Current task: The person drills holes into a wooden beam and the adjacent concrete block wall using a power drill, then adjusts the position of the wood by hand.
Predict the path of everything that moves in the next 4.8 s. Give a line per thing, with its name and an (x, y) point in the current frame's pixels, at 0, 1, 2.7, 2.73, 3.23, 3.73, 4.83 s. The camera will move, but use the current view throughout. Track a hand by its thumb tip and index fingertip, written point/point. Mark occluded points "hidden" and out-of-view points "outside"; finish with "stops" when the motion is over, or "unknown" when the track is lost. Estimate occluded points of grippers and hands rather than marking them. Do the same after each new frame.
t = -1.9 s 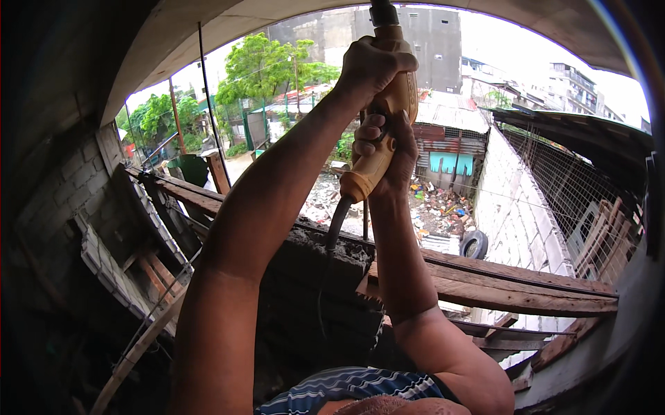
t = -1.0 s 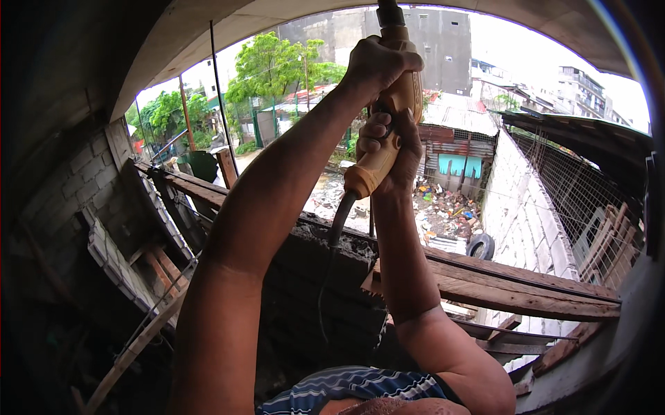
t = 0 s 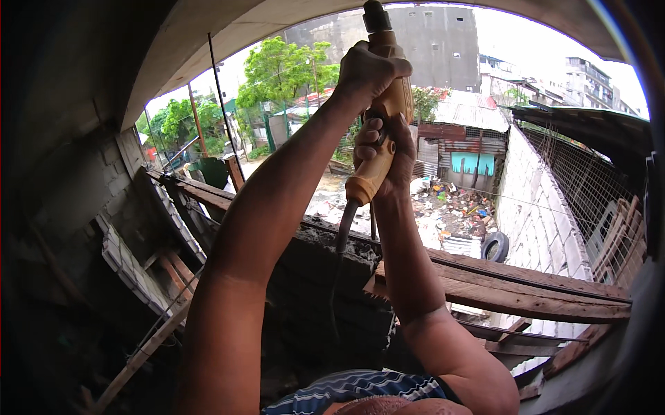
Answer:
right hand: (402, 114)/(377, 104) (419, 115)/(387, 100) (398, 106)/(376, 95) (398, 106)/(376, 95) (404, 105)/(383, 96) (405, 104)/(384, 93) (411, 109)/(386, 99)

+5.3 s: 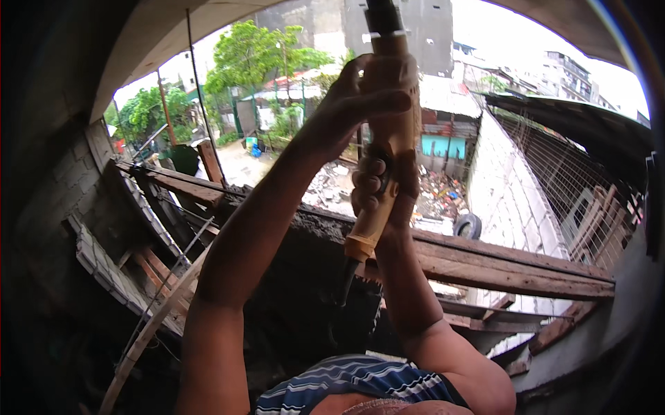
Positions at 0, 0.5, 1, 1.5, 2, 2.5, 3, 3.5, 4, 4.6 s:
yellow corded power drill: (392, 124) (280, 175) (230, 243) (246, 272) (282, 257) (356, 155) (432, 107) (424, 89) (413, 85) (403, 66)
left hand: (407, 98)/(391, 59) (271, 176)/(269, 127) (225, 256)/(216, 198) (248, 289)/(227, 226) (294, 273)/(281, 217) (380, 136)/(360, 101) (461, 89)/(441, 69) (449, 61)/(440, 54) (437, 52)/(429, 50) (419, 33)/(412, 32)
right hand: (415, 150)/(380, 142) (358, 238)/(360, 220) (464, 235)/(472, 229) (461, 235)/(464, 239) (460, 240)/(460, 235) (457, 243)/(465, 224) (462, 138)/(410, 136) (447, 119)/(418, 105) (431, 114)/(409, 95) (426, 91)/(411, 79)

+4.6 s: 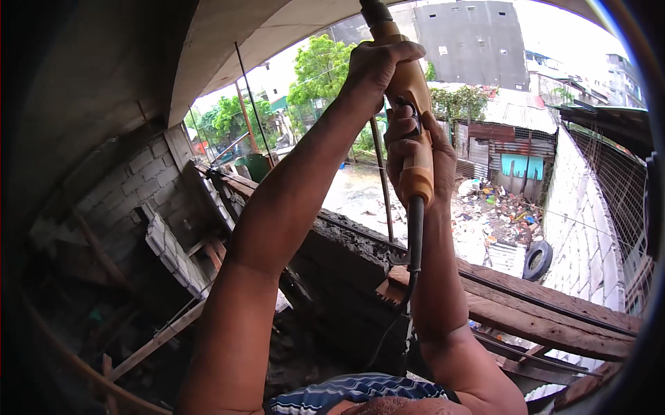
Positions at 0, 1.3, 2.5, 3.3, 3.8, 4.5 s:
yellow corded power drill: (406, 87) (401, 91) (394, 93) (394, 90) stops
left hand: (418, 48)/(417, 48) (410, 52)/(396, 52) (406, 55)/(394, 55) (408, 57)/(389, 54) (405, 55)/(393, 54) (409, 54)/(394, 53)
right hand: (432, 111)/(409, 102) (422, 111)/(402, 104) (411, 112)/(390, 105) stops

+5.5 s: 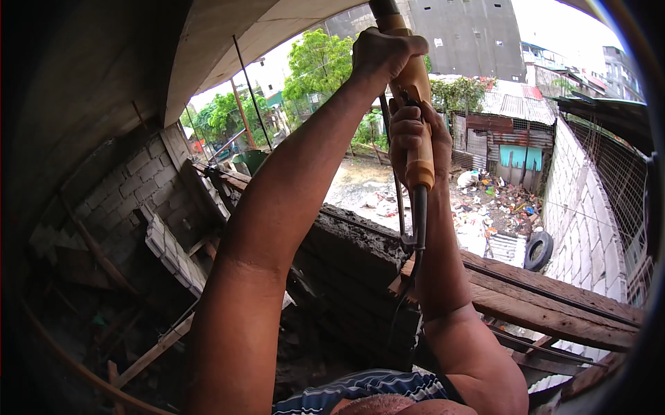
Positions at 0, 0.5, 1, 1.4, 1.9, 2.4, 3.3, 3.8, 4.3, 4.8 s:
yellow corded power drill: (410, 80) (411, 80) (411, 79) (412, 80) (403, 119) (296, 254) (328, 362) (329, 366) (322, 366) (331, 373)
left hand: (420, 44)/(404, 42) (423, 44)/(402, 44) (426, 45)/(408, 46) (422, 44)/(404, 41) (408, 71)/(408, 56) (269, 252)/(270, 217) (330, 370)/(336, 364) (334, 357)/(340, 364) (334, 358)/(334, 364) (346, 365)/(339, 372)
right hand: (427, 102)/(411, 97) (428, 103)/(411, 97) (428, 102)/(412, 98) (428, 102)/(409, 94) (417, 150)/(390, 138) (318, 286)/(318, 262) (431, 341)/(430, 333) (461, 324)/(477, 325) (459, 326)/(473, 324) (455, 326)/(468, 325)

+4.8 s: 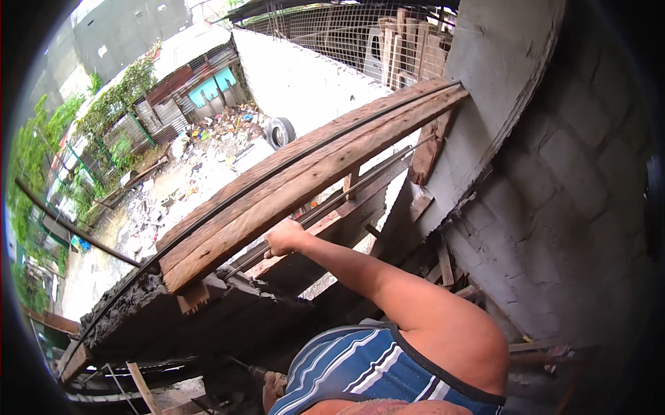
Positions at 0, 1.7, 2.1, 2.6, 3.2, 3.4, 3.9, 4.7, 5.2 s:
yellow corded power drill: (276, 385) (305, 388) (301, 399) (311, 393) outside outside (306, 412) (310, 414) outside
left hand: (271, 369)/(276, 377) (284, 372)/(291, 374) (298, 390)/(290, 384) (288, 374)/(295, 375) (279, 408)/(285, 393) (280, 406)/(285, 391) (291, 403)/(288, 394) (285, 409)/(288, 394) (288, 412)/(288, 396)
right hand: (269, 257)/(276, 243) (270, 245)/(271, 234) (269, 245)/(271, 233) stops

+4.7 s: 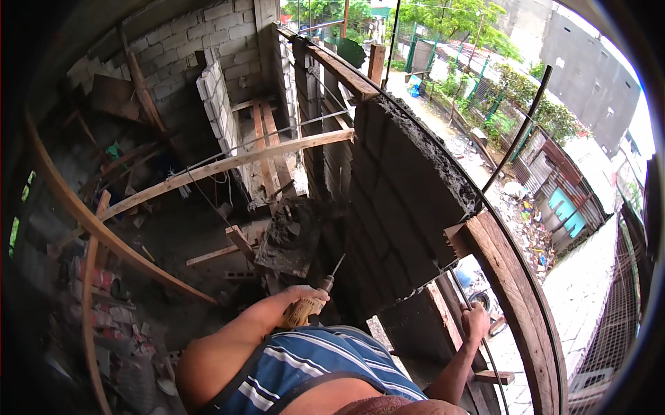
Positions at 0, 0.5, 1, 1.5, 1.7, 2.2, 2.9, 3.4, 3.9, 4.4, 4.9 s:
yellow corded power drill: (303, 310) (303, 312) (302, 313) (304, 312) (303, 311) (301, 309) (302, 312) (302, 312) (301, 313) (327, 313) (322, 310)
left hand: (319, 291)/(331, 299) (315, 293)/(331, 299) (327, 296)/(324, 303) (315, 306)/(330, 299) (313, 304)/(328, 299) (325, 291)/(335, 299) (321, 301)/(338, 300) (327, 297)/(327, 303) (311, 320)/(330, 302) (335, 311)/(334, 310) (322, 309)/(326, 326)
right hand: (463, 302)/(473, 303) (464, 302)/(473, 303) (464, 303)/(472, 303) (464, 302)/(472, 303) (464, 302)/(472, 303) (464, 302)/(473, 304) (464, 303)/(472, 303) (462, 302)/(471, 302) (468, 304)/(475, 300) outside/(358, 408) outside

